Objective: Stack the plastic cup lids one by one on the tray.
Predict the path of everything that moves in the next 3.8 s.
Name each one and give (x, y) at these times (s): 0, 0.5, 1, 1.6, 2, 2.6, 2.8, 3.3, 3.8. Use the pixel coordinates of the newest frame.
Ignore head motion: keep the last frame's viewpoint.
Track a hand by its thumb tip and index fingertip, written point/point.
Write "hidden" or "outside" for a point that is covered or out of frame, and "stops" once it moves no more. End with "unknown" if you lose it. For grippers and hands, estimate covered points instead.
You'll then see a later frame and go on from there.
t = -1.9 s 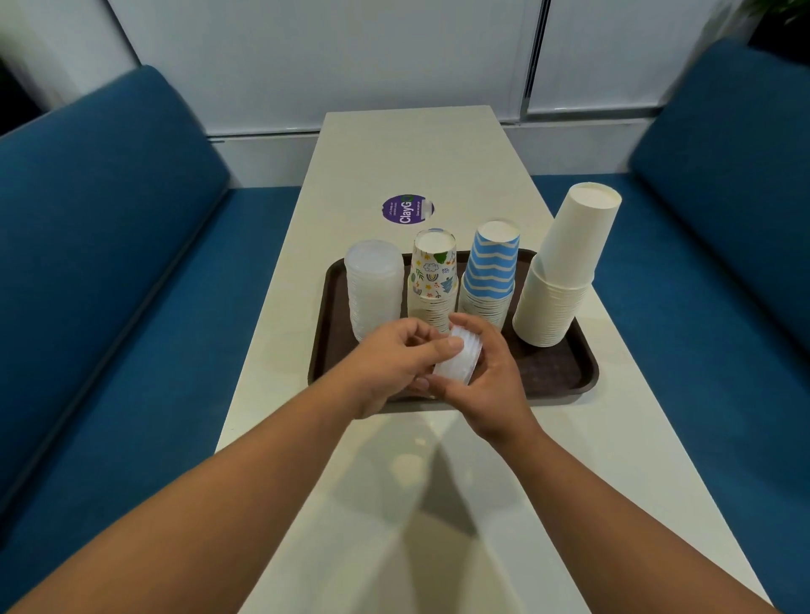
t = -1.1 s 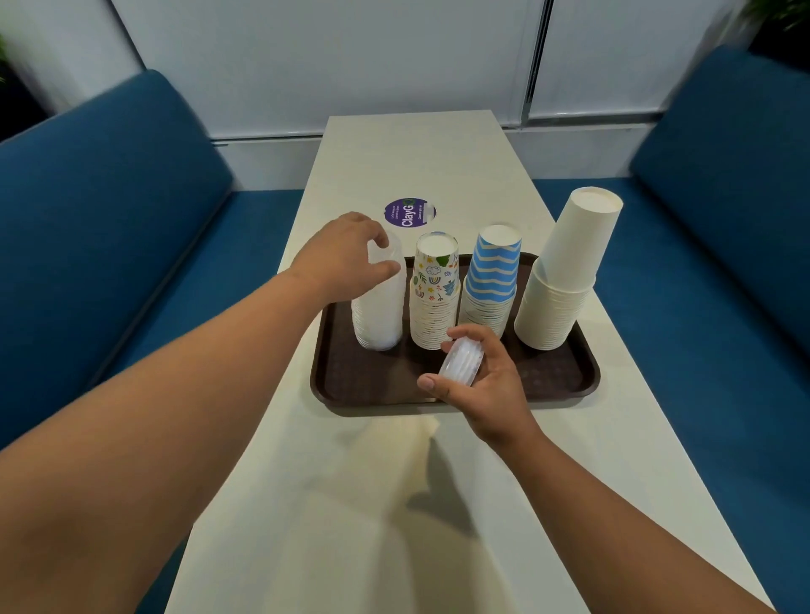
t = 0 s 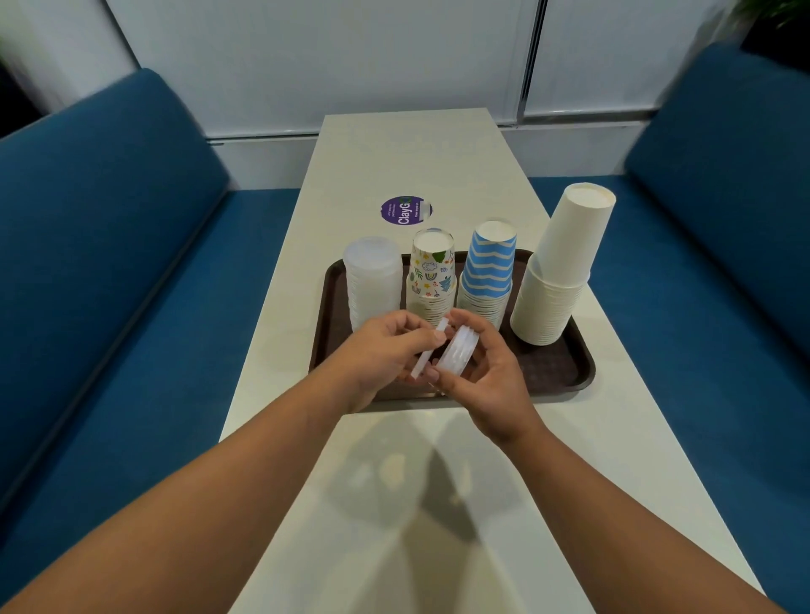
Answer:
small bunch of translucent plastic lids: (458, 351) (451, 347) (454, 348) (441, 346) (451, 343) (451, 344) (449, 344) (443, 345) (450, 345)
translucent plastic cup lid: (429, 348) (381, 238) (383, 247) (372, 250) (372, 250) hidden hidden hidden hidden
translucent plastic cup lid: hidden hidden hidden (432, 344) (402, 284) (383, 242) (381, 244) (373, 247) hidden
translucent plastic cup lid: hidden hidden hidden hidden hidden hidden hidden (435, 342) (401, 243)
left hand: (443, 339)/(438, 340) (392, 248)/(382, 231) (400, 249)/(386, 234) (441, 338)/(437, 338) (431, 296)/(418, 284) (396, 254)/(382, 239) (394, 257)/(378, 243) (459, 325)/(438, 334) (427, 254)/(413, 237)

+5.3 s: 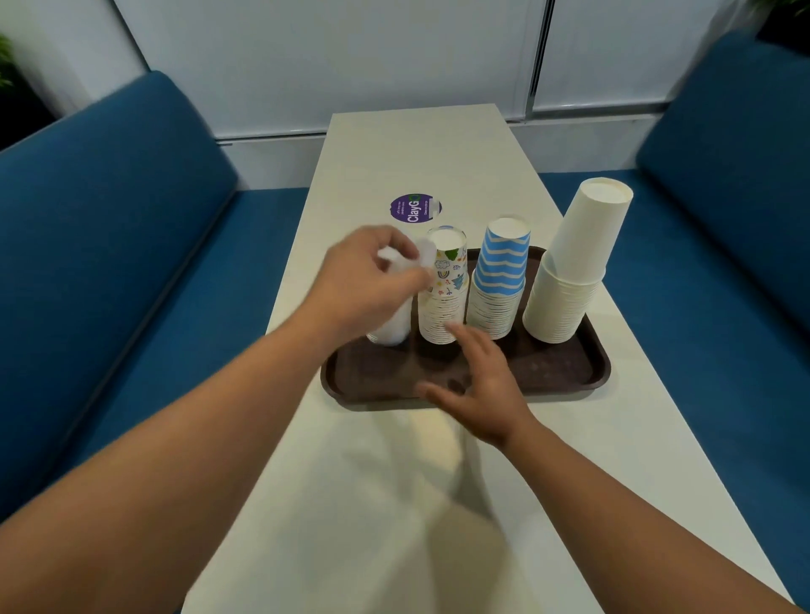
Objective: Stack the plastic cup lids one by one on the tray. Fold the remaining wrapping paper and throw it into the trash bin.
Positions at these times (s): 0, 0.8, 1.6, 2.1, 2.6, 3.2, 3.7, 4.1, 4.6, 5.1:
translucent plastic cup lid: (409, 257) (397, 246) (384, 241) stops
plain clear plastic wrapper: hidden hidden hidden hidden outside outside outside outside outside (251, 571)
left hand: (430, 270)/(417, 261) (410, 260)/(397, 234) (434, 440)/(414, 418) (423, 512)/(407, 476) (334, 556)/(328, 520) outside outside outside outside outside/(210, 603)
right hand: (416, 384)/(442, 320) (423, 435)/(432, 369) (448, 478)/(446, 418) (444, 514)/(436, 456) (338, 561)/(344, 501) outside outside outside outside (269, 554)/(276, 537)

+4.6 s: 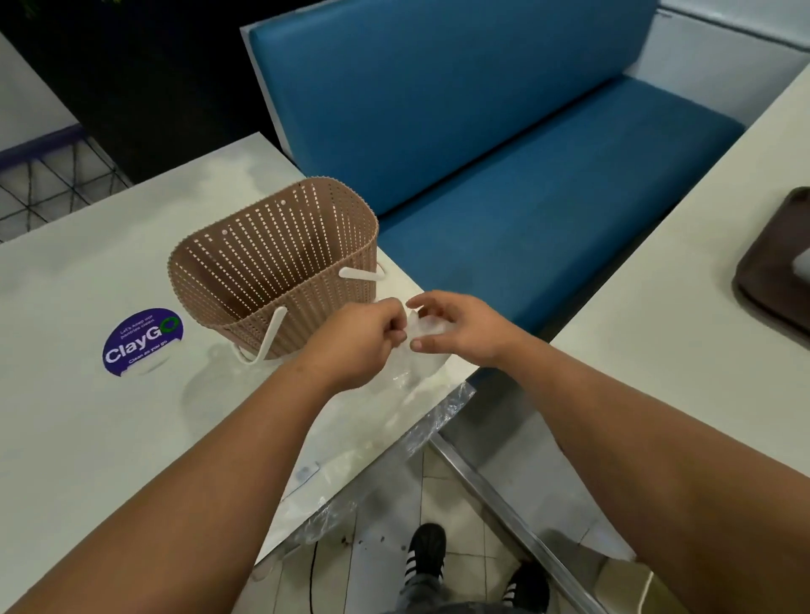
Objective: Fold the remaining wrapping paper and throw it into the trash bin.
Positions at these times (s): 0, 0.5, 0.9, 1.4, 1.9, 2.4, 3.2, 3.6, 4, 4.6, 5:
plain clear plastic wrapper: (411, 342) (689, 340) outside outside outside outside outside outside outside outside outside
left hand: (402, 328)/(400, 331) (665, 334)/(668, 332) outside outside outside/(792, 480) outside/(797, 403) outside outside outside/(806, 409) outside outside
right hand: (407, 346)/(408, 313) (752, 336)/(750, 332) outside outside outside outside outside outside outside outside outside

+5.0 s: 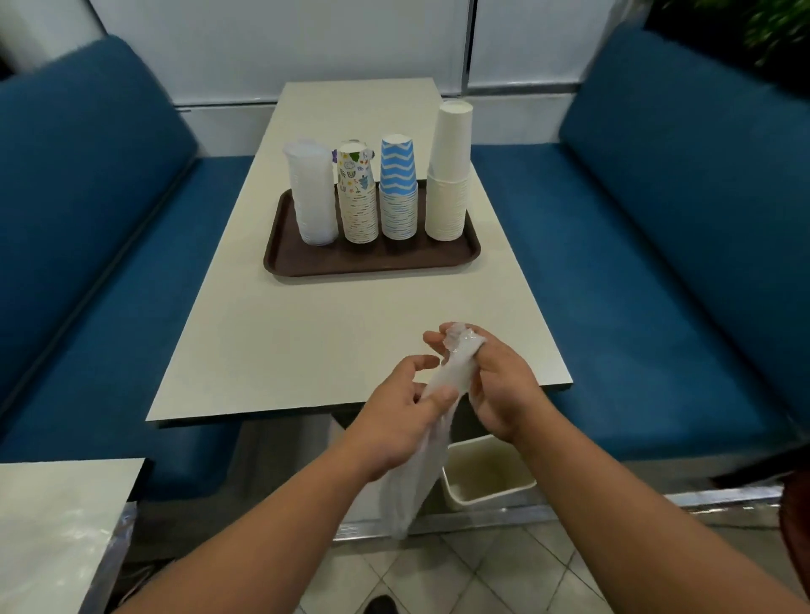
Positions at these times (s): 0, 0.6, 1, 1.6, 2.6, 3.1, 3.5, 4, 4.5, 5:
plain clear plastic wrapper: (437, 405) (552, 503) (595, 466) (574, 447) (497, 480) hidden hidden hidden hidden hidden
left hand: (455, 382)/(450, 367) (635, 465)/(637, 466) (648, 490)/(617, 456) (619, 474)/(594, 433) (504, 482)/(498, 477) (494, 469)/(488, 465) unknown
right hand: (457, 333)/(437, 330) (610, 458)/(580, 444) (658, 470)/(589, 451) (622, 472)/(599, 452) (548, 524)/(542, 519) (535, 459)/(529, 460) (536, 463)/(529, 461) (528, 467)/(524, 461) (413, 498)/(406, 497) outside/(62, 587)

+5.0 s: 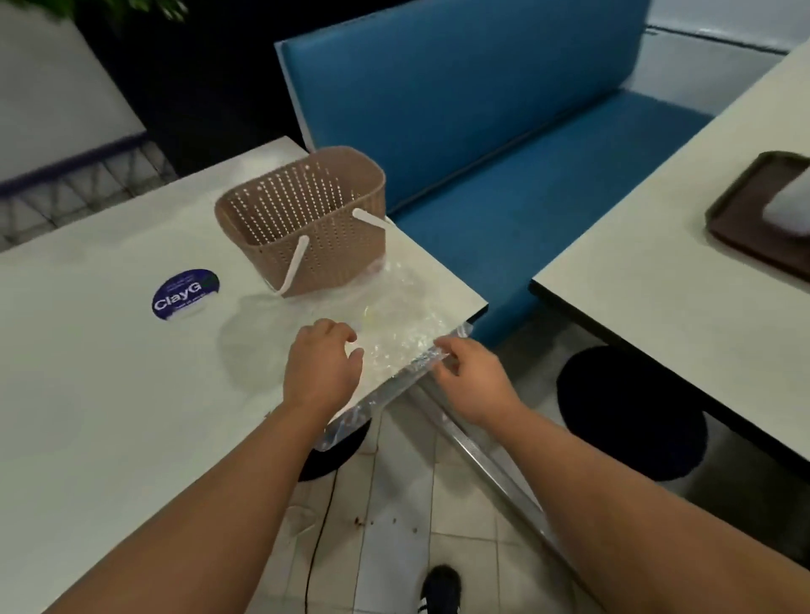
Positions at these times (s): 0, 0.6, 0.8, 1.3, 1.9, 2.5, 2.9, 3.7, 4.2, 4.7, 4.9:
clear plastic wrapper with printed label: (392, 354) (392, 354) (395, 339) (395, 333) (455, 230) (752, 219) outside outside outside outside outside
left hand: (355, 348)/(349, 338) (376, 352)/(370, 329) (375, 336)/(366, 306) (351, 316)/(356, 295) (345, 320)/(354, 296) (680, 232)/(646, 172) outside outside (808, 360)/(798, 337) (803, 422)/(805, 422) (802, 394)/(787, 403)
right hand: (435, 360)/(436, 340) (432, 325)/(442, 315) (439, 322)/(440, 325) (453, 301)/(456, 303) (531, 213)/(533, 212) outside outside outside outside outside outside

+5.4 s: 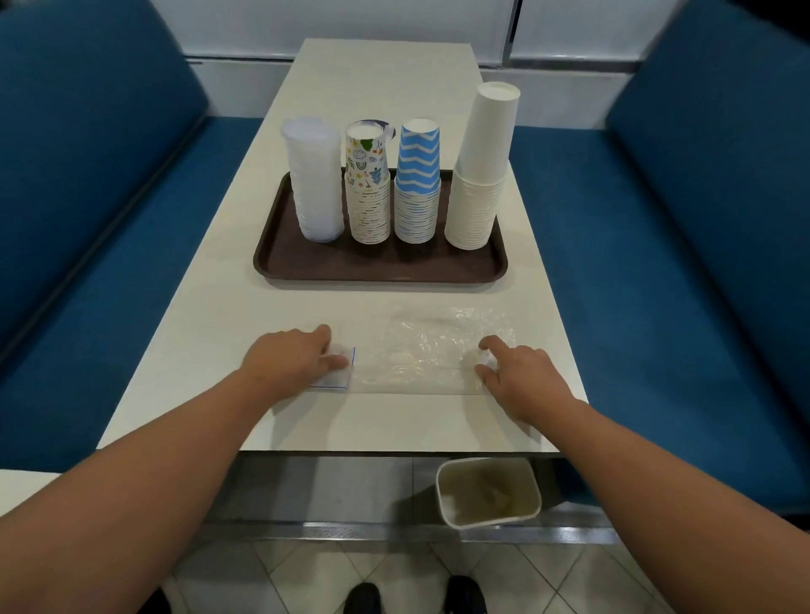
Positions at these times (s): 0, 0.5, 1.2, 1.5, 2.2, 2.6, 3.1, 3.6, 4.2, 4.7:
clear plastic wrapper with printed label: (408, 356) (422, 364) (439, 361) (437, 363) (418, 343) (392, 349) (386, 356) (415, 366) (402, 356) (404, 368)
left hand: (345, 353)/(316, 351) (396, 388)/(392, 388) (416, 382)/(412, 358) (410, 381)/(413, 374) (345, 316)/(347, 304) (463, 383)/(453, 334) (467, 445)/(451, 369) (412, 399)/(414, 400) (385, 371)/(392, 384) (384, 360)/(372, 361)
right hand: (480, 358)/(481, 340) (477, 397)/(479, 373) (494, 361)/(488, 338) (497, 382)/(496, 372) (489, 326)/(489, 305) (470, 350)/(471, 320) (472, 371)/(480, 342) (441, 364)/(438, 406) (403, 342)/(366, 368) (394, 340)/(359, 354)

